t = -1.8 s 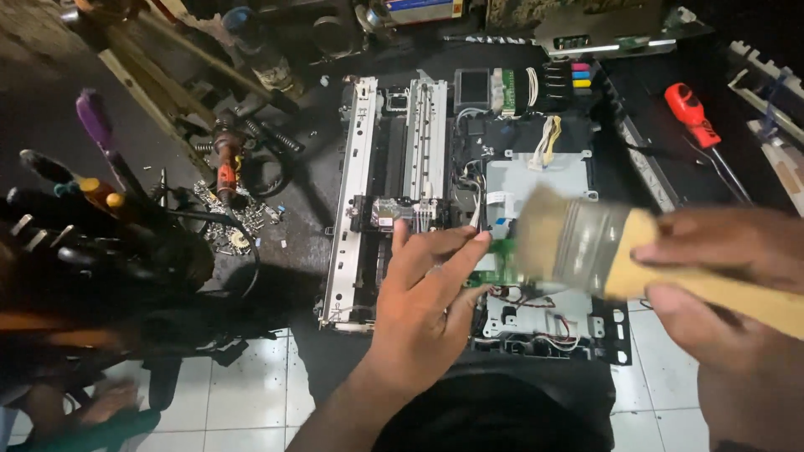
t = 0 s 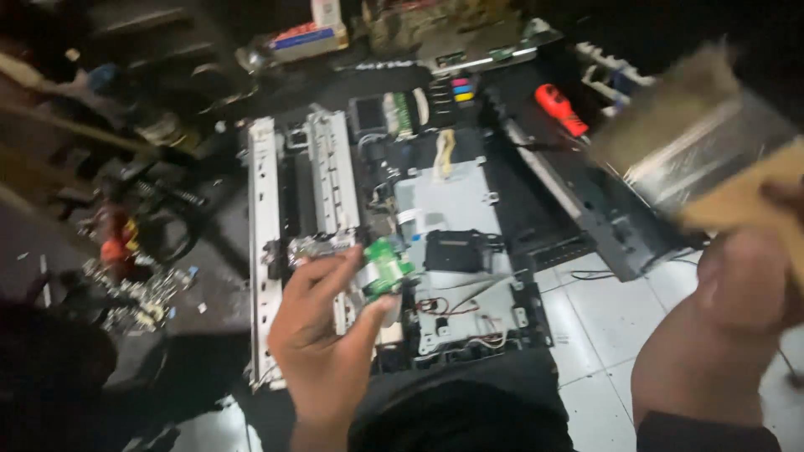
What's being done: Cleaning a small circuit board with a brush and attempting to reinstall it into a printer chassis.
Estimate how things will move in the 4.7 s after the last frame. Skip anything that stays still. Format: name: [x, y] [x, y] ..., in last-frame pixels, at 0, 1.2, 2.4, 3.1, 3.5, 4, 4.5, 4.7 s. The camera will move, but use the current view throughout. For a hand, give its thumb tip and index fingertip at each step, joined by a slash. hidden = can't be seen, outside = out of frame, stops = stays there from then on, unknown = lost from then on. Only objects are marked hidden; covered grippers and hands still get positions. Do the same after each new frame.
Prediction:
wide paintbrush with red-tipped wooden handle: [735, 182] [530, 125] [530, 125] [530, 125] [530, 125] [518, 111] [538, 216] [470, 275]
small green circuit board with ribbon cable: [384, 267] [290, 237] [333, 219] [386, 252] [347, 241] [313, 256] [344, 255] [332, 267]
left hand: [392, 293]/[354, 252] [331, 265]/[317, 254] [309, 289]/[307, 247] [397, 300]/[367, 245] [354, 275]/[378, 251] [312, 302]/[362, 252] [343, 302]/[377, 253] [342, 318]/[379, 269]
right hand: [729, 235]/[764, 181] [455, 186]/[442, 120] [331, 239]/[333, 240] [391, 287]/[385, 255] [481, 123]/[496, 81] [526, 120]/[530, 119] [610, 267]/[628, 248] [531, 315]/[562, 295]

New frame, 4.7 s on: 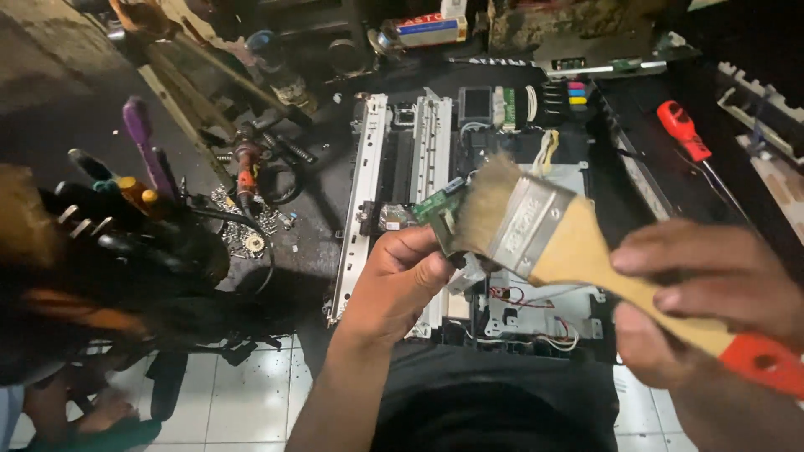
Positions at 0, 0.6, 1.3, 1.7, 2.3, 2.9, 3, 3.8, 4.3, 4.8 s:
wide paintbrush with red-tipped wooden handle: [575, 251] [589, 277] [753, 149] [683, 159] [684, 166] stops
small green circuit board with ribbon cable: [442, 218] [442, 215] [326, 217] [364, 201] [439, 199] [398, 187] [400, 185] [443, 180] [438, 196] [414, 218]
left hand: [446, 261]/[479, 232] [441, 254]/[463, 234] [356, 247]/[377, 219] [390, 234]/[387, 225] [448, 229]/[445, 182] [408, 209]/[408, 187] [408, 205]/[408, 184] [388, 238]/[385, 212] [390, 235]/[385, 216] [384, 238]/[376, 212]
right hand: [624, 312]/[668, 295] [618, 362]/[646, 351] [761, 180]/[776, 157] [686, 211]/[701, 176] [502, 262]/[501, 179] [424, 220]/[420, 185] [423, 220]/[422, 182] [458, 214]/[450, 190] [451, 222]/[447, 195] [436, 235]/[433, 200]

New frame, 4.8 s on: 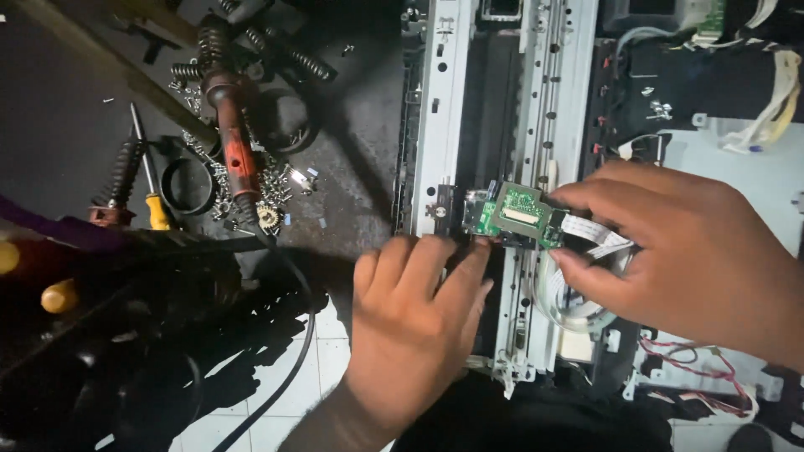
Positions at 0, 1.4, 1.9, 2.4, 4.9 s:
wide paintbrush with red-tipped wooden handle: outside outside outside [773, 171] hidden
small green circuit board with ribbon cable: [515, 215] [498, 296] stops
left hand: [484, 272]/[481, 242] [470, 277]/[505, 222] [431, 293]/[511, 254] [442, 291]/[504, 250] unknown
right hand: [561, 258]/[558, 196] outside unknown

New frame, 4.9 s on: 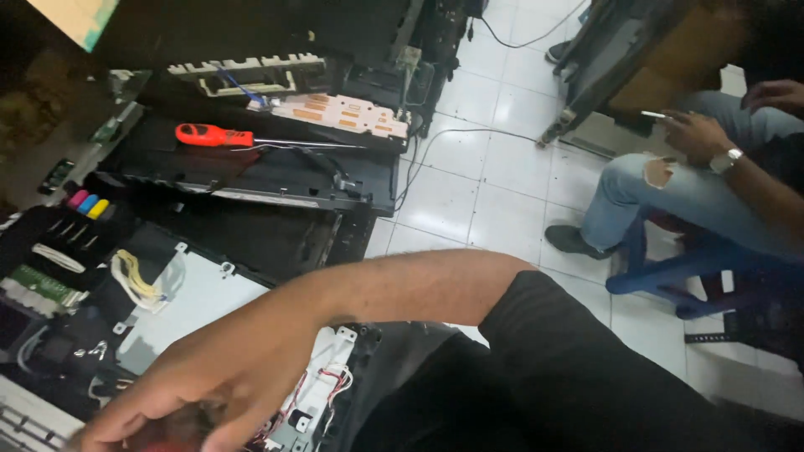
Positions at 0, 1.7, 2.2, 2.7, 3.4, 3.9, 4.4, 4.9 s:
wide paintbrush with red-tipped wooden handle: hidden [593, 76] [629, 56] [588, 76] hidden hidden [589, 76] [589, 76]
small green circuit board with ribbon cable: [345, 309] [345, 309] [345, 309] [345, 309] [335, 326] [320, 311] [383, 211] [389, 214]
right hand: outside [636, 100]/[625, 61] [631, 81]/[628, 53] [606, 151]/[598, 80] [382, 328]/[371, 307] [360, 306]/[345, 290] [372, 192]/[359, 180] [361, 214]/[345, 199]

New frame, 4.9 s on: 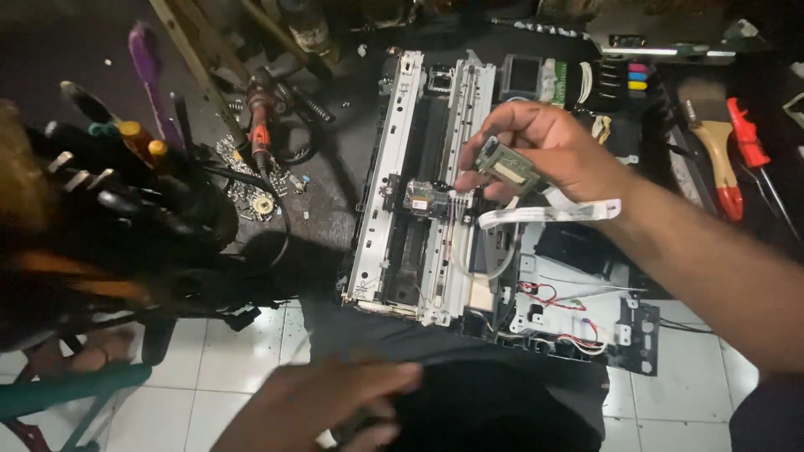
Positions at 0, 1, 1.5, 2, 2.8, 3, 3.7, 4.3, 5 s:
small green circuit board with ribbon cable: [510, 167] [513, 212] [432, 190] [412, 188] [443, 197] [446, 189] [459, 164] [467, 158] [439, 179]
left hand: [417, 445]/[446, 375] [494, 181]/[528, 184] [433, 210]/[435, 163] [423, 208]/[413, 165] [447, 213]/[449, 175] [446, 206]/[446, 166] [422, 176]/[415, 119] [408, 216]/[407, 203] [400, 232]/[404, 203]
right hand: [490, 159]/[483, 145] [476, 191]/[444, 121] [519, 128]/[481, 114] [537, 212]/[519, 169] [502, 232]/[499, 177] [480, 213]/[473, 183] [482, 179]/[463, 153] [485, 176]/[464, 154] [447, 204]/[442, 163]

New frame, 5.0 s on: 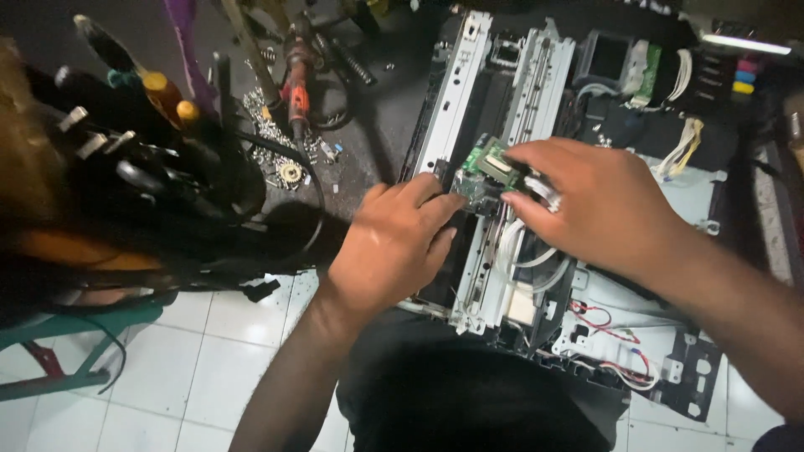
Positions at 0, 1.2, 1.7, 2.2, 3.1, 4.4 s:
wide paintbrush with red-tipped wooden handle: hidden outside outside [753, 294] [647, 316] [701, 348]
small green circuit board with ribbon cable: [495, 167] [553, 249] [576, 242] [587, 257] [590, 241] [584, 304]
left hand: [449, 227]/[460, 195] [594, 291]/[557, 206] [604, 285]/[596, 197] [604, 310]/[621, 228] [605, 300]/[618, 253] [585, 359]/[604, 304]
right hand: [508, 201]/[508, 152] outside outside outside/[786, 376] [704, 420]/[686, 387] outside/[746, 429]

